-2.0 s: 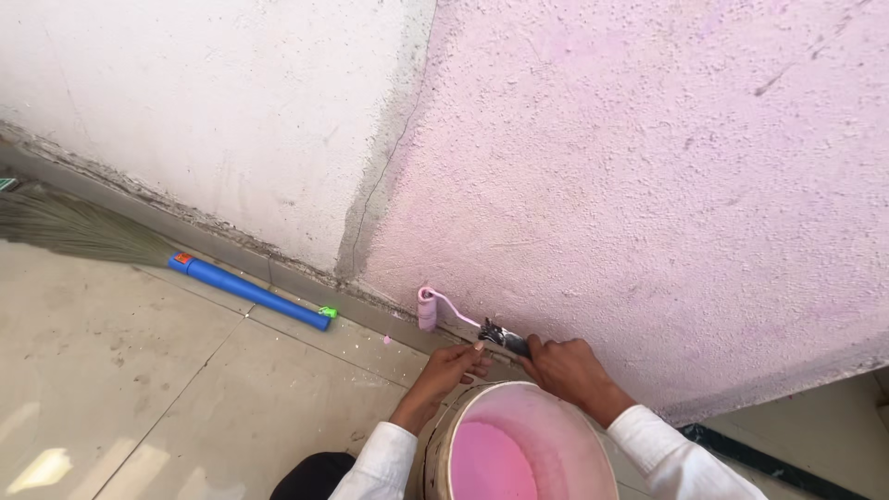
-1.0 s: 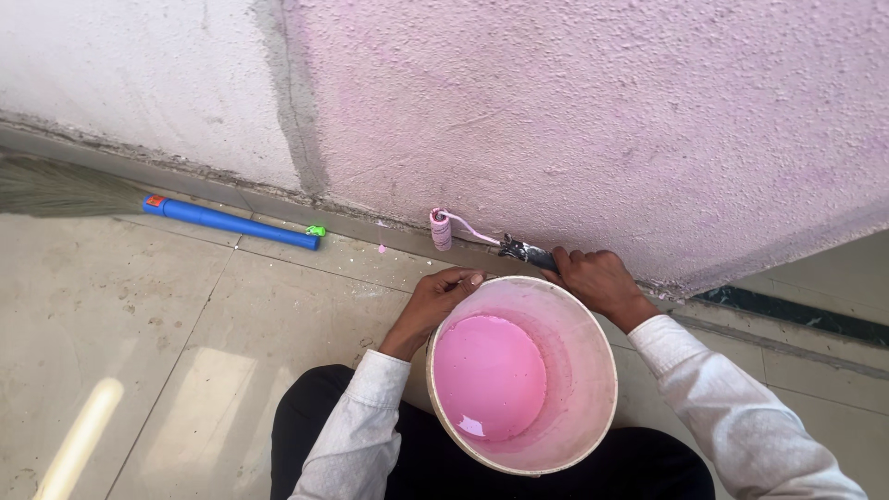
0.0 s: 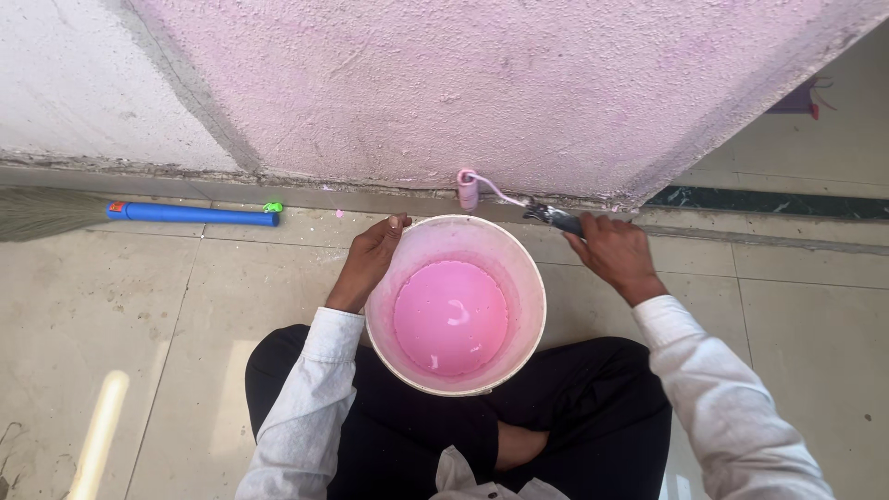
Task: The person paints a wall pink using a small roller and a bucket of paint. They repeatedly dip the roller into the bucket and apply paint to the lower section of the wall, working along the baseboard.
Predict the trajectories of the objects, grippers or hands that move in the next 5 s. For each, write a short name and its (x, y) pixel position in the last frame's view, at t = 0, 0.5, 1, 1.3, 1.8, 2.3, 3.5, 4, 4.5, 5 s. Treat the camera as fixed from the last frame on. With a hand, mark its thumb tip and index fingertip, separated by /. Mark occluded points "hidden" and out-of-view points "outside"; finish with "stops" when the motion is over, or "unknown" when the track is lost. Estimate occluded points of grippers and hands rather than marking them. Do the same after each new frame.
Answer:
small pink paint roller with black handle: (522, 206) (620, 215) (560, 211) (632, 233) (594, 222) (621, 229) (622, 233) (557, 218) (654, 240) (654, 249)
left hand: (396, 221)/(408, 223) (402, 224)/(396, 225) (396, 223)/(389, 231) (393, 221)/(386, 230) (392, 221)/(387, 232) (394, 218)/(386, 231) (392, 218)/(380, 241) (390, 217)/(378, 242) (390, 217)/(374, 245) (390, 217)/(379, 238)
right hand: (567, 236)/(586, 224) (661, 254)/(687, 242) (599, 249)/(621, 235) (655, 280)/(676, 275) (624, 267)/(640, 263) (644, 275)/(657, 274) (631, 283)/(632, 287) (591, 259)/(614, 245) (672, 289)/(696, 289) (660, 293)/(655, 302)

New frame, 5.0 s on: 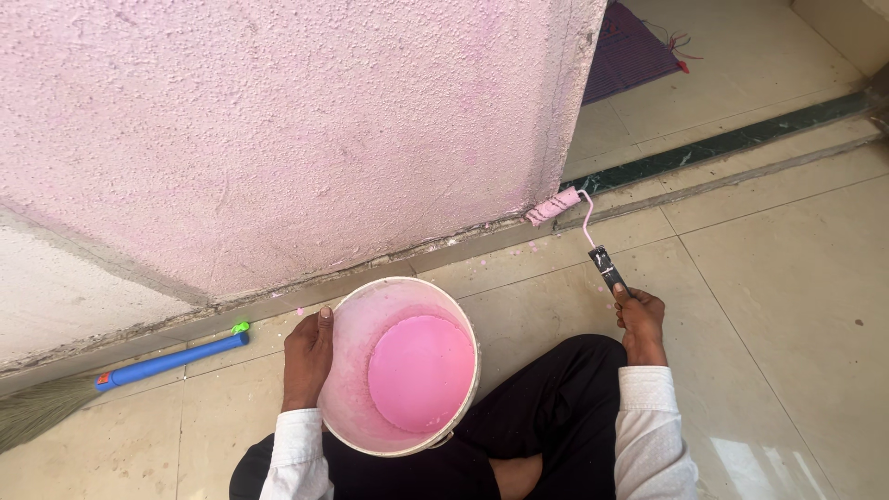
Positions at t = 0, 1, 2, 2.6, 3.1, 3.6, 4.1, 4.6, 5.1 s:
small pink paint roller with black handle: (592, 243) (579, 235) (572, 180) (661, 7) (600, 153) outside outside outside outside
left hand: (326, 308)/(329, 328) (326, 305)/(332, 328) (330, 305)/(333, 322) (330, 303)/(335, 315) (330, 304)/(337, 310) (331, 302)/(336, 314) (332, 304)/(339, 304) stops
right hand: (613, 282)/(614, 290) (599, 278)/(595, 288) (580, 238)/(568, 249) (645, 105)/(627, 132) (601, 217)/(591, 230) (661, 17)/(644, 54) (659, 49)/(644, 77) outside outside

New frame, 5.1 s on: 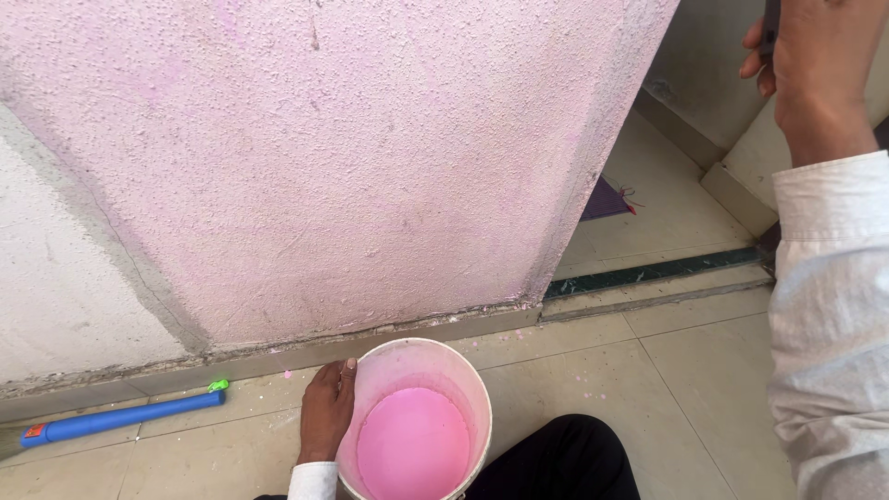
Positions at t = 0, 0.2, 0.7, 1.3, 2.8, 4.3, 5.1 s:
small pink paint roller with black handle: (771, 21) (729, 26) (607, 218) (724, 6) (695, 30) (549, 285) (530, 235)
right hand: outside (721, 74)/(707, 104) (603, 271)/(601, 267) outside outside/(671, 10) (553, 339)/(557, 352) (530, 288)/(533, 306)

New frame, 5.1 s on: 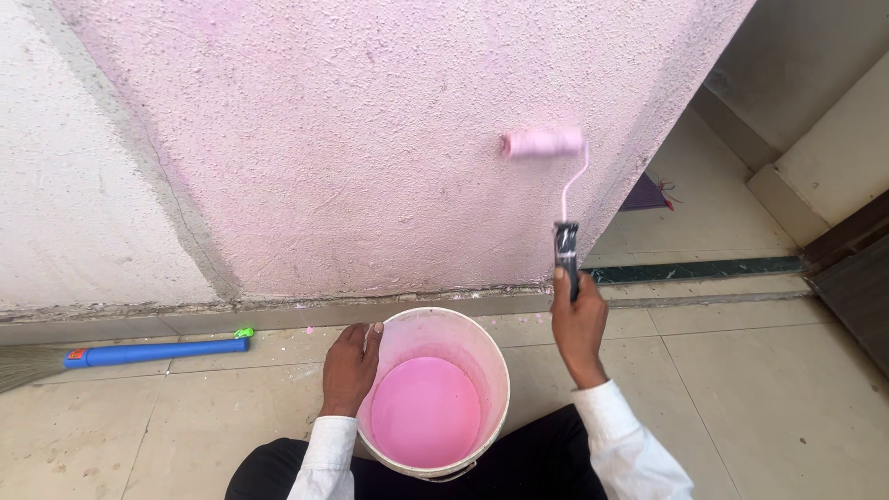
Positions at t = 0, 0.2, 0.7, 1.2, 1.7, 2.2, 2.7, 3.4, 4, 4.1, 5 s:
small pink paint roller with black handle: (565, 217) (612, 99) outside (577, 205) (542, 244) outside (524, 170) (490, 232) outside outside (442, 93)
right hand: (559, 271)/(560, 289) (592, 170)/(583, 200) outside (565, 259)/(564, 278) (538, 294)/(545, 302) outside (514, 231)/(518, 247) (490, 287)/(501, 295) outside outside (458, 169)/(475, 174)

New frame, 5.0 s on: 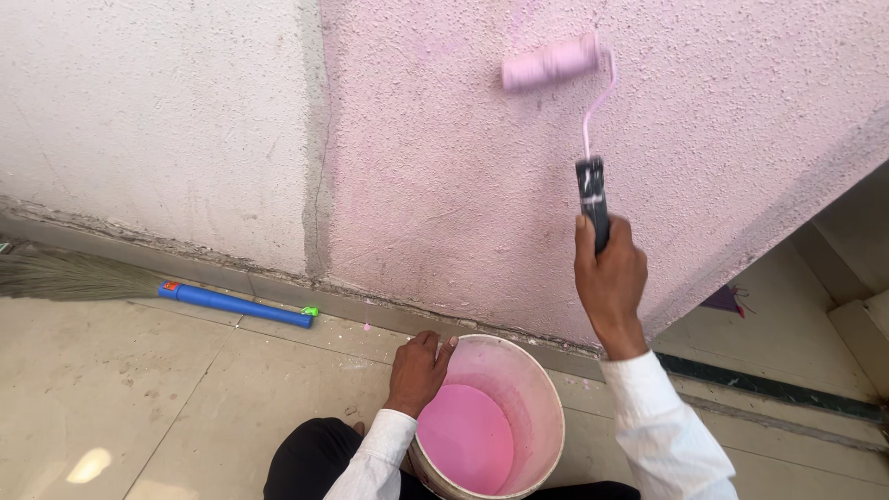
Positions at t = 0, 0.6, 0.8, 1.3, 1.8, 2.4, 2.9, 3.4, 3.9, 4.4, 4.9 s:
small pink paint roller with black handle: (588, 153) (557, 96) (545, 75) (558, 293) (455, 204) (438, 270) (381, 292) (387, 295) (410, 297) (419, 295) (386, 281)
left hand: (454, 339)/(438, 345) (452, 336)/(437, 337) (451, 337)/(437, 337) (452, 336)/(438, 333) (405, 316)/(425, 319) (449, 307)/(461, 299) (414, 320)/(415, 316) (415, 309)/(416, 307) (442, 308)/(440, 304) (454, 305)/(453, 304) (422, 283)/(424, 285)

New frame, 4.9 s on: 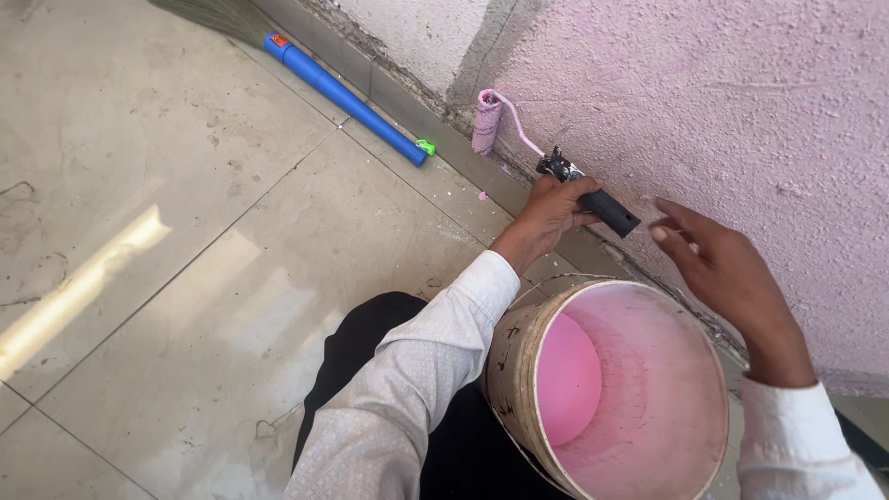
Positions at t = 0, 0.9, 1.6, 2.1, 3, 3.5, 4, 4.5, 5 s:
small pink paint roller with black handle: (547, 158) (573, 174) (571, 177) (566, 185) (529, 159) (590, 183) (625, 198) (619, 197) (585, 180)
left hand: (598, 184)/(596, 187) (623, 204)/(615, 201) (623, 207)/(615, 209) (611, 213)/(606, 221) (583, 190)/(576, 195) (640, 212)/(640, 221) (667, 218)/(666, 222) (661, 213)/(659, 218) (611, 170)/(615, 176)
right hand: (656, 239)/(660, 210) (680, 275)/(665, 283) (676, 285)/(663, 307) (665, 288)/(645, 312) (664, 290)/(646, 315) (665, 290)/(641, 302) stops

